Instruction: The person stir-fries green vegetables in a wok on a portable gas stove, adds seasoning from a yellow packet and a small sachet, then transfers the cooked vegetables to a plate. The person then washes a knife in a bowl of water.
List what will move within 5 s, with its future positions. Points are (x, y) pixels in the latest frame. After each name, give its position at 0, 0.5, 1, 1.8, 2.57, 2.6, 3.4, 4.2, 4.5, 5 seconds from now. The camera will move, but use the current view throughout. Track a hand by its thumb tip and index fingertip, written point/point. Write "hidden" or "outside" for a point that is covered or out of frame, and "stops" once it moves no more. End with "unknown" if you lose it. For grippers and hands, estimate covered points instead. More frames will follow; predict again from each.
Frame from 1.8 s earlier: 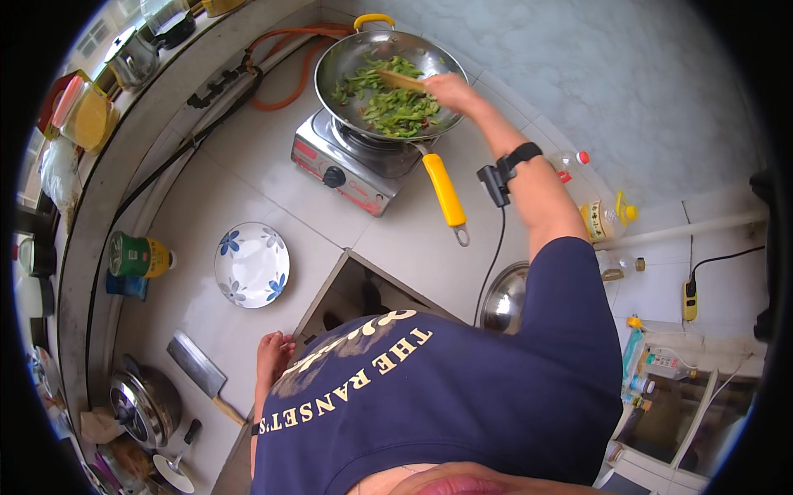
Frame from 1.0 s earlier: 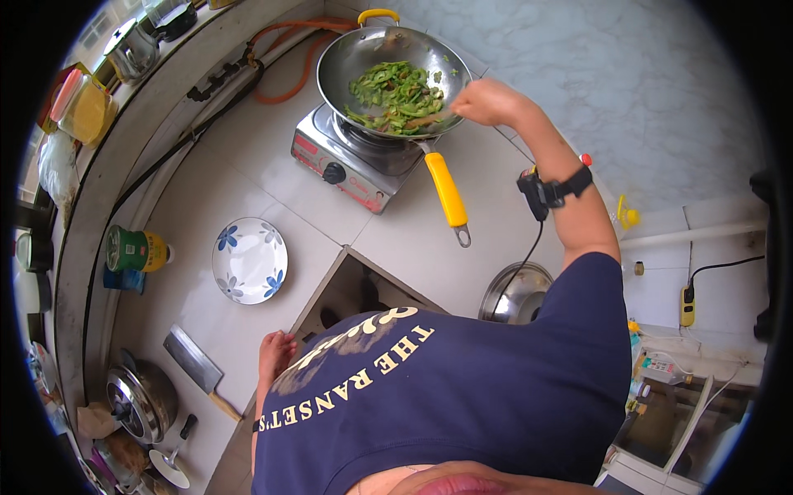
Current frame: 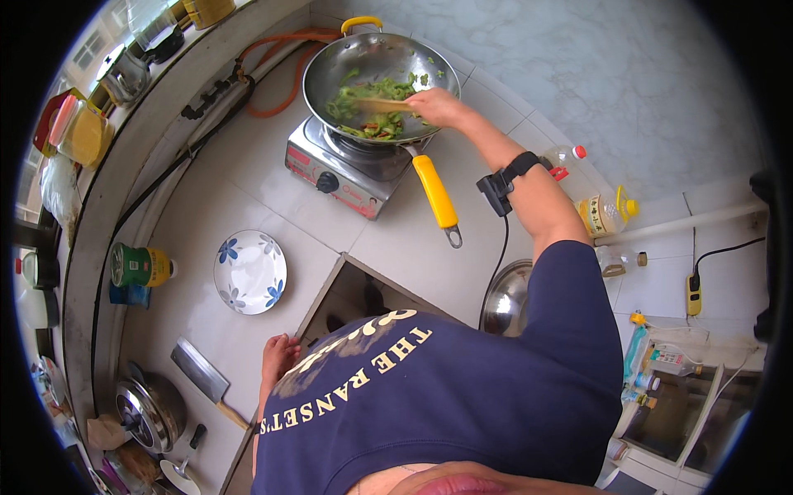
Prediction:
wooden spatula: (390, 106) (420, 106) (380, 68) (411, 63) (447, 78) (446, 77) (384, 100) (368, 100) (402, 76) (409, 107)
right hand: (408, 107)/(404, 107) (443, 105)/(440, 108) (398, 69)/(393, 72) (428, 75)/(426, 77) (454, 79)/(446, 76) (459, 76)/(452, 74) (409, 100)/(399, 96) (391, 102)/(384, 101) (422, 77)/(417, 79) (434, 104)/(426, 103)

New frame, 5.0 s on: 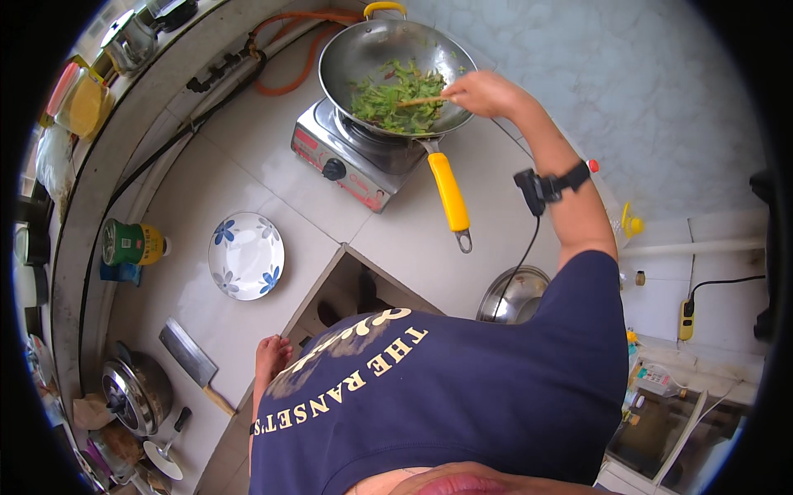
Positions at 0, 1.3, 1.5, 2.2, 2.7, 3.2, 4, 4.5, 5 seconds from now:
wooden spatula: (428, 100) (414, 58) (391, 90) (435, 70) (429, 103) (401, 87) (434, 54) (362, 79) (385, 63)
sliced green vegetables: (396, 99) (396, 95) (392, 102) (404, 96) (390, 95) (387, 94) (389, 90) (381, 107) (387, 99)
right hand: (454, 100)/(445, 97) (429, 72)/(432, 75) (415, 90)/(409, 93) (450, 78)/(447, 79) (449, 106)/(441, 99) (421, 87)/(414, 81) (444, 64)/(442, 65) (392, 79)/(383, 79) (402, 79)/(399, 78)

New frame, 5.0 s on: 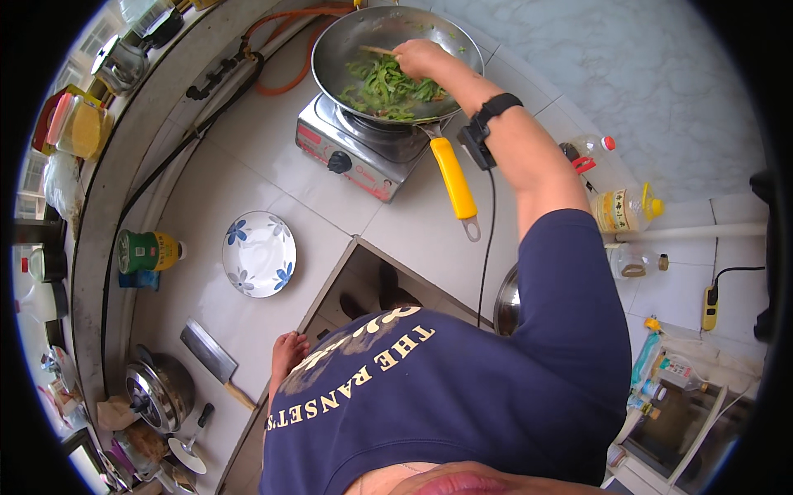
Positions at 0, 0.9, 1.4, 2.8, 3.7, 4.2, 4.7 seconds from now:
wooden spatula: (382, 51) (442, 71) (434, 81) (454, 92) (467, 94) stops
left hand: (292, 331)/(294, 333) (290, 332)/(293, 333) (290, 334)/(293, 336) (285, 334)/(289, 336) (300, 318)/(303, 321) (301, 316)/(305, 321) (305, 311)/(307, 314)
right hand: (401, 65)/(399, 64) (463, 78)/(456, 79) (457, 86)/(448, 81) (476, 100)/(470, 86) (373, 298)/(351, 277) (369, 304)/(354, 284) (378, 307)/(366, 287)

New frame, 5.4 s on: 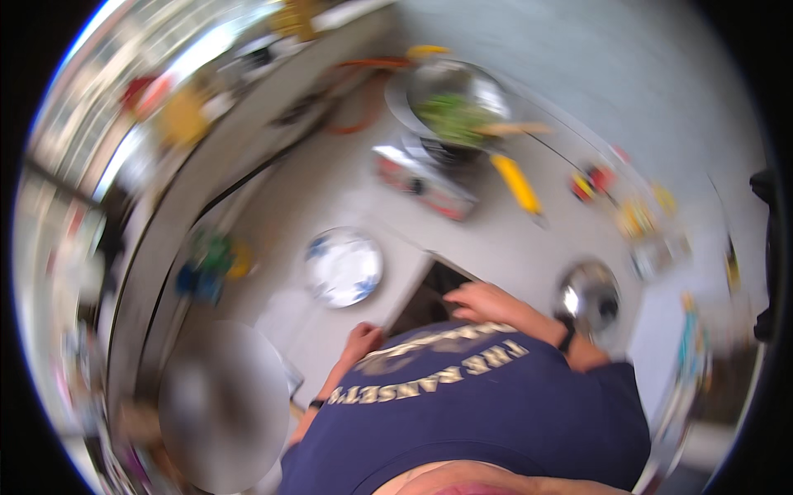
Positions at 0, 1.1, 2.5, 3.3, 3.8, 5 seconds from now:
yellow and red seasoning pouch: (140, 106) (140, 106) (140, 106) (143, 110) (146, 101) (109, 75)
left hand: (379, 331)/(378, 334) (417, 305)/(410, 315) (187, 244)/(185, 246) (140, 124)/(132, 125) (141, 118)/(138, 112) (85, 95)/(80, 87)
right hand: (457, 316)/(448, 300) (516, 318)/(518, 308) (441, 296)/(429, 283) (470, 288)/(464, 271) (479, 294)/(474, 277) (474, 298)/(472, 290)

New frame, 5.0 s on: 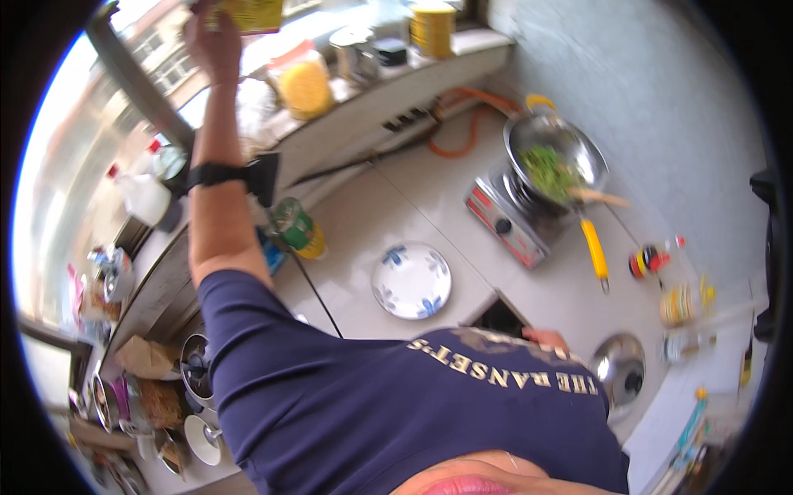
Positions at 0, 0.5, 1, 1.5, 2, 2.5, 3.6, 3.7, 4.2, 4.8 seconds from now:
yellow and red seasoning pouch: (248, 12) (496, 263) (499, 277) (512, 250) (491, 254) (490, 257) (539, 208) (541, 206) (543, 187) (547, 139)
small white screw cap: hidden (527, 260) (534, 264) (562, 240) (544, 245) (537, 249) (579, 224) (580, 222) (598, 234) (609, 277)
left hand: (211, 21)/(208, 10) (455, 262)/(464, 238) (463, 279)/(469, 263) (457, 268)/(448, 249) (459, 280)/(457, 264) (453, 284)/(451, 270) (490, 232)/(486, 219) (493, 229)/(489, 217) (504, 206)/(502, 196) (520, 155)/(514, 149)
right hand: (525, 344)/(523, 336) (515, 293)/(525, 268) (525, 275)/(525, 263) (546, 253)/(544, 240) (550, 246)/(540, 248) (536, 250)/(535, 245) (573, 229)/(574, 216) (578, 227)/(576, 216) (590, 237)/(594, 224) (600, 281)/(607, 269)

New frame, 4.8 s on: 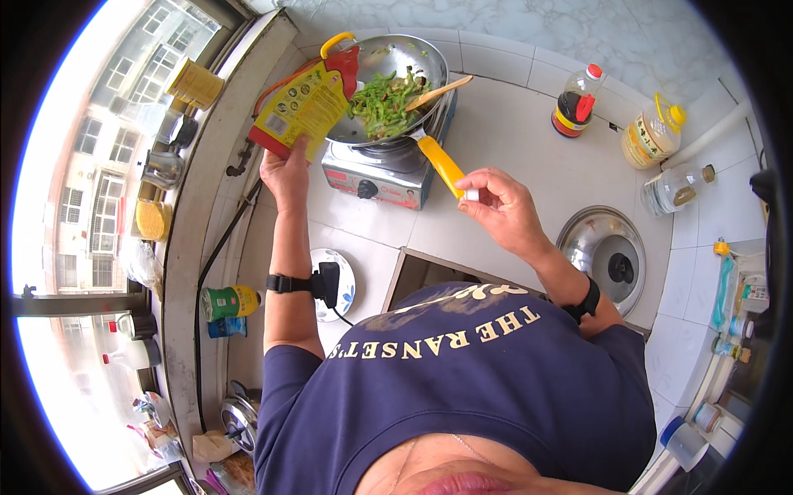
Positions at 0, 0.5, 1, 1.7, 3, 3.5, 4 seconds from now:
yellow and red seasoning pouch: (305, 105) (312, 105) (312, 108) (313, 113) (308, 122) (301, 134) (314, 210)
small white screw cap: (471, 196) (470, 192) (473, 191) (465, 195) (466, 200) (457, 201) (395, 208)
left hand: (303, 136)/(297, 134) (307, 135)/(299, 132) (308, 137)/(300, 134) (308, 143)/(300, 140) (307, 153)/(298, 149) (303, 160)/(296, 156) (314, 242)/(323, 230)
right hand: (461, 206)/(460, 188) (463, 203)/(459, 185) (466, 202)/(463, 183) (459, 206)/(455, 188) (459, 211)/(456, 192) (450, 214)/(448, 193) (398, 218)/(386, 200)

